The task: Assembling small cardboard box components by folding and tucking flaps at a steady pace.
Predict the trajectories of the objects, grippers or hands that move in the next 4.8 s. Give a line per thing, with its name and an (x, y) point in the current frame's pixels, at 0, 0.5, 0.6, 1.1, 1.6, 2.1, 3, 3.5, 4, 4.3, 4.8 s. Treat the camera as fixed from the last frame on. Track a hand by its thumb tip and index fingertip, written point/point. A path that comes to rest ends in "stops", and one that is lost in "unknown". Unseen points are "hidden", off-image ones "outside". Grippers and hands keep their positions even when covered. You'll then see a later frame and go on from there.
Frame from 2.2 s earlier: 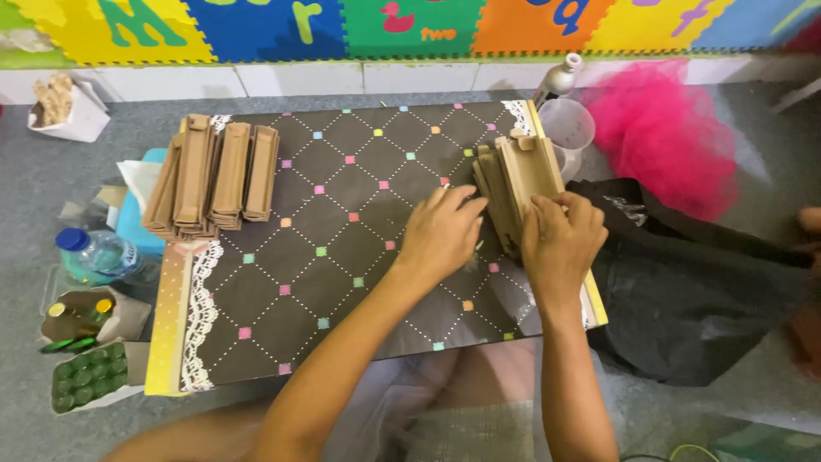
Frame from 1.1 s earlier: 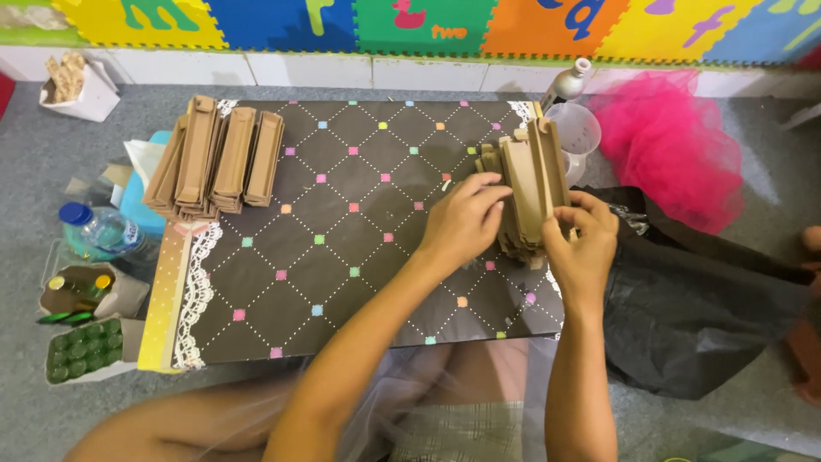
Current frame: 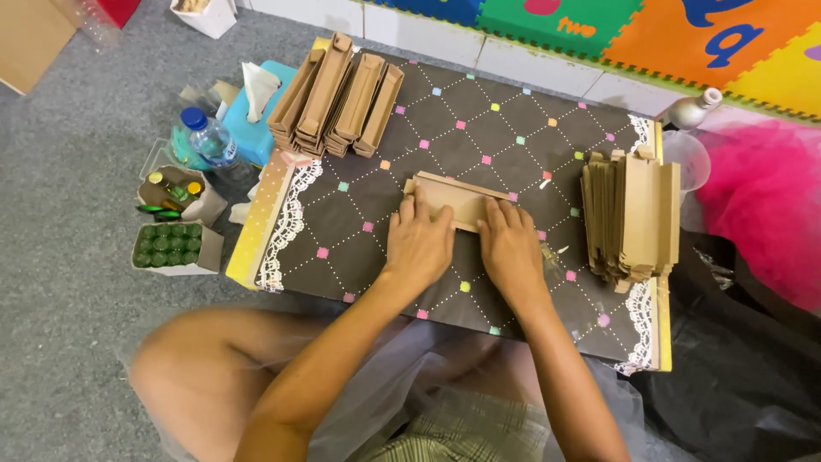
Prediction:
left hand: (450, 225)/(444, 214) (423, 200)/(416, 189) (425, 206)/(416, 190) (442, 206)/(446, 189) (425, 213)/(436, 183) (439, 228)/(434, 214) (439, 217)/(441, 212) (435, 217)/(442, 209) (427, 204)/(438, 202) (443, 234)/(454, 219) (437, 216)/(443, 208)
right hand: (479, 224)/(488, 201) (514, 223)/(514, 218) (517, 225)/(515, 218) (466, 228)/(451, 207) (466, 239)/(478, 208) (475, 223)/(481, 219) (476, 231)/(475, 227) (467, 237)/(458, 220) (458, 241)/(449, 221) (461, 241)/(452, 226) (486, 226)/(481, 222)

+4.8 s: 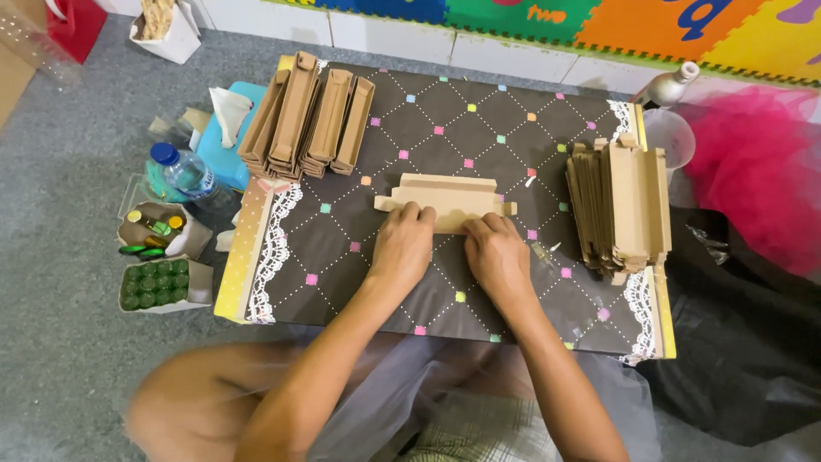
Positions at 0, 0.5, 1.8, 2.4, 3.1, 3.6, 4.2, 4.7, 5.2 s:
brown cardboard box piece: (446, 204) (445, 202) (441, 202) (444, 212) (440, 215) (440, 213) (443, 220) stops
left hand: (421, 230)/(426, 222) (420, 221)/(427, 203) (436, 219)/(430, 190) (426, 214)/(422, 190) (415, 227)/(410, 224) (425, 232)/(433, 226) (421, 224)/(430, 195) (432, 230)/(441, 219) (435, 235)/(434, 206)
right hand: (471, 235)/(466, 232) (467, 188)/(460, 165) (444, 214)/(458, 188) (444, 241)/(461, 225) (468, 231)/(467, 226) (457, 230)/(450, 229) (458, 213)/(457, 207) (444, 226)/(448, 217) (460, 237)/(470, 214)

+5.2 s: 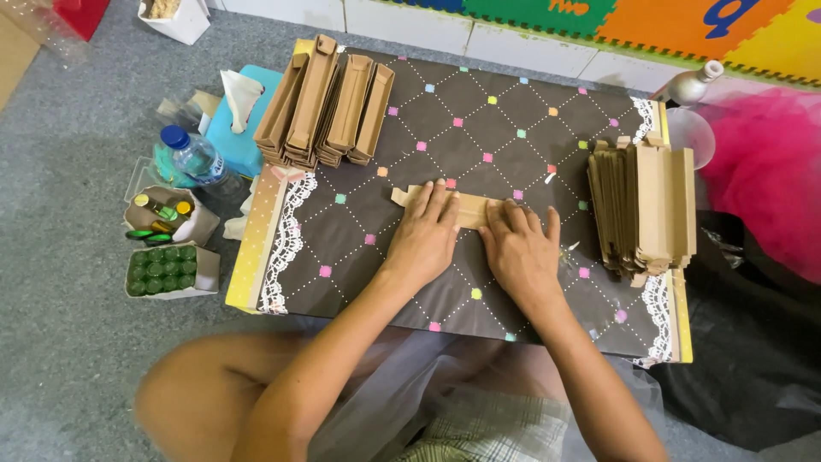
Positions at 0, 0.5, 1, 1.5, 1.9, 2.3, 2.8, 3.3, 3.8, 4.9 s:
left hand: (455, 226)/(455, 196) (459, 230)/(458, 196) (452, 214)/(447, 210) (452, 211)/(449, 208) (447, 208)/(451, 205) (453, 213)/(458, 211) (457, 214)/(460, 216) (447, 214)/(456, 213) (442, 216)/(458, 211) (461, 222)/(455, 210)
right hand: (482, 229)/(492, 206) (473, 216)/(476, 217) (480, 198)/(476, 188) (477, 208)/(474, 201) (464, 216)/(462, 210) (492, 225)/(496, 219) (501, 216)/(509, 208) (479, 219)/(484, 213) (488, 208)/(486, 206) (474, 193)/(480, 184)

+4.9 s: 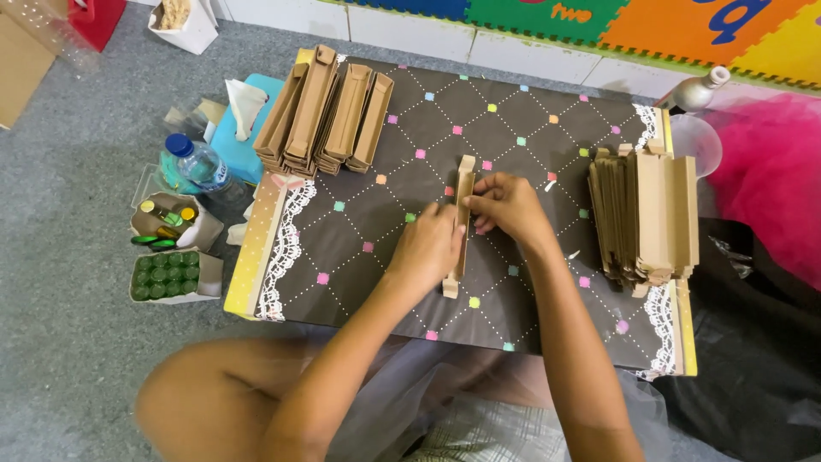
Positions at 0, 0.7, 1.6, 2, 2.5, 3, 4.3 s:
brown cardboard box piece: (460, 226) (461, 238) (458, 251) (459, 252) (481, 250) (494, 209) (469, 225)
left hand: (458, 231)/(452, 219) (457, 214)/(461, 185) (458, 218)/(463, 189) (457, 221)/(464, 191) (450, 210)/(465, 185) (456, 209)/(466, 182) (462, 219)/(469, 192)
right hand: (471, 203)/(478, 193) (475, 192)/(474, 184) (471, 196)/(472, 194) (474, 201)/(472, 197) (461, 202)/(466, 181) (477, 213)/(476, 179) (481, 200)/(494, 179)

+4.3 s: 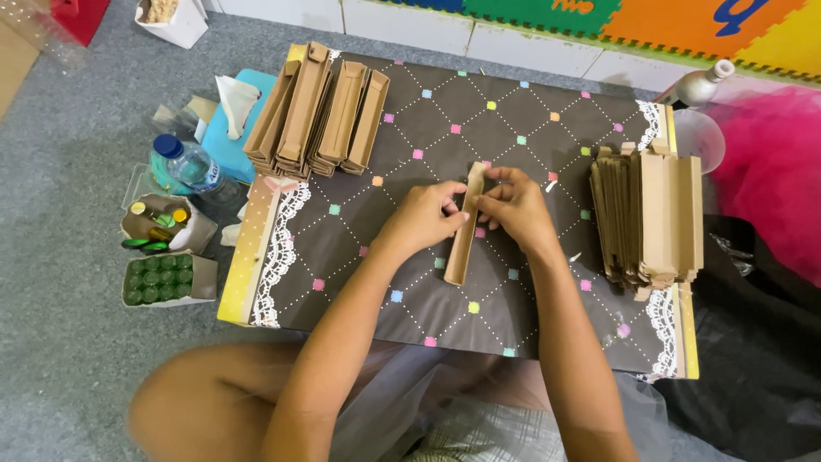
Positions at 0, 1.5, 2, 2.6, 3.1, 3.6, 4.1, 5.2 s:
brown cardboard box piece: (466, 226) (466, 251) (463, 250) (481, 236) (484, 209) (460, 199) (463, 194) (446, 174)
left hand: (458, 221)/(465, 192) (457, 236)/(463, 196) (457, 234)/(464, 195) (446, 202)/(455, 194) (447, 213)/(451, 191) (451, 207)/(451, 205) (448, 202)/(447, 200) (444, 211)/(447, 207)
right hand: (477, 200)/(491, 177) (470, 209)/(470, 203) (476, 206)/(474, 202) (471, 207)/(470, 196) (463, 217)/(459, 210) (466, 212)/(468, 206) (470, 208)/(474, 205) (457, 234)/(460, 226)

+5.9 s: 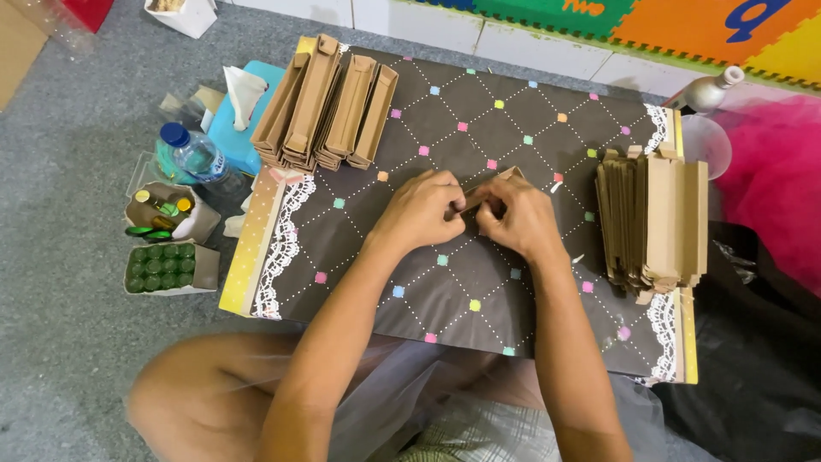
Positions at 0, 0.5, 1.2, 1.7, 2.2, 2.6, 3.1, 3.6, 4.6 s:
brown cardboard box piece: (480, 195) (468, 227) (464, 226) (462, 230) (465, 235) (469, 219) (474, 210) (478, 227) (485, 237)
left hand: (457, 218)/(451, 214) (447, 240)/(447, 231) (468, 329)/(473, 267) (433, 333)/(469, 304) (436, 339)/(471, 311) (454, 232)/(455, 212) (461, 218)/(455, 216) (469, 231)/(464, 230) (473, 241)/(473, 238)
right hand: (484, 212)/(481, 200) (476, 245)/(480, 236) (470, 242)/(470, 235) (465, 245)/(469, 239) (471, 249)/(470, 238) (482, 232)/(482, 228) (487, 223)/(488, 219) (474, 236)/(482, 234) (489, 248)/(491, 243)

